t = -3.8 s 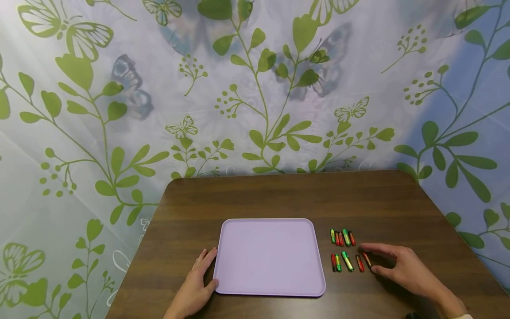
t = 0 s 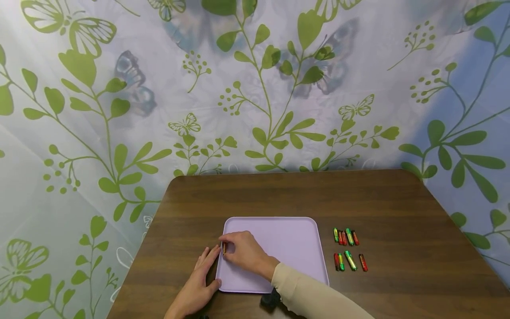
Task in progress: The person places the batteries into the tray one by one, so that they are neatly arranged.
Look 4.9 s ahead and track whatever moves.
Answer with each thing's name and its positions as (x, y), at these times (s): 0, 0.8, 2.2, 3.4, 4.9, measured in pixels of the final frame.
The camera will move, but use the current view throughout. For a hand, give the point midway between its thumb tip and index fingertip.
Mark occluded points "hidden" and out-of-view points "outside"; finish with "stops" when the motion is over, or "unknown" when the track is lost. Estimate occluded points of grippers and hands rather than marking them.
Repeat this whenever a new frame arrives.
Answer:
right hand: (224, 248) (230, 246) (292, 248) (357, 262) (364, 260)

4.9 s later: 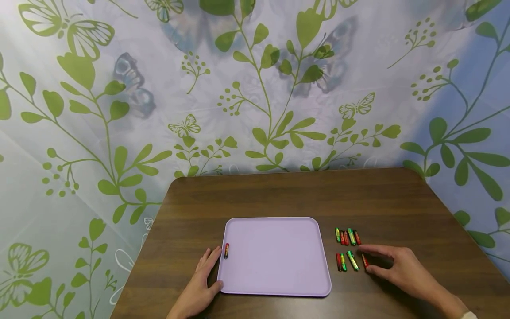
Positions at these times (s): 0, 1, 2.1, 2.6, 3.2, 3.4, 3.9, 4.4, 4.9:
red and black battery: (365, 261) (323, 242) (270, 238) (251, 240) (234, 248) (232, 249) stops
right hand: (366, 260) (325, 242) (271, 238) (252, 241) (234, 249) (231, 249) (228, 250) (227, 250) (235, 249)

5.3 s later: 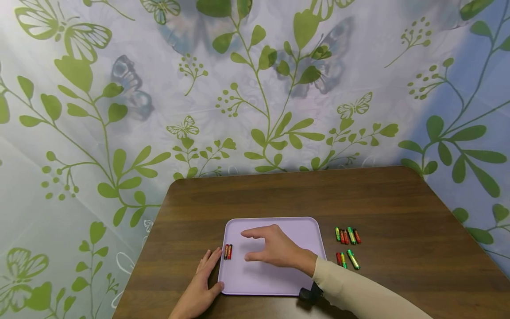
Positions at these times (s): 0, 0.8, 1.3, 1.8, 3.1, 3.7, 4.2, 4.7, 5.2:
large green and yellow battery: (353, 260) (353, 260) (353, 260) (353, 260) (352, 259) (344, 254) (320, 245) (289, 240) (264, 240)
right hand: (246, 247) (287, 246) (315, 249) (343, 254) (355, 259) (348, 255) (322, 245) (291, 241) (265, 241)

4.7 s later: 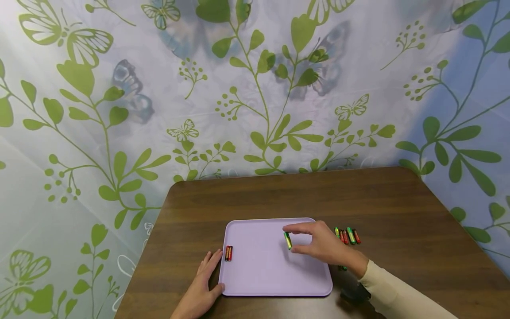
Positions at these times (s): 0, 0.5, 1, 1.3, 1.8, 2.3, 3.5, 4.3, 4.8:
large green and yellow battery: (288, 240) (264, 240) (246, 244) (239, 247) (234, 252) stops
right hand: (291, 241) (265, 241) (247, 244) (240, 248) (234, 253) (232, 253) (258, 248) (285, 245) (306, 246)

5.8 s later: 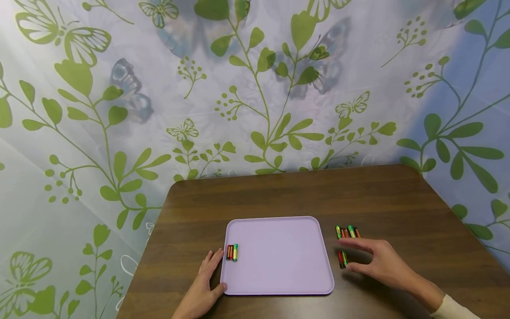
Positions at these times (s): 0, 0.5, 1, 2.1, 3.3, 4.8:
small green and yellow battery: (345, 259) (345, 259) (345, 260) (323, 249) (268, 246) (239, 251)
right hand: (346, 256) (346, 259) (346, 259) (326, 249) (270, 246) (240, 250)

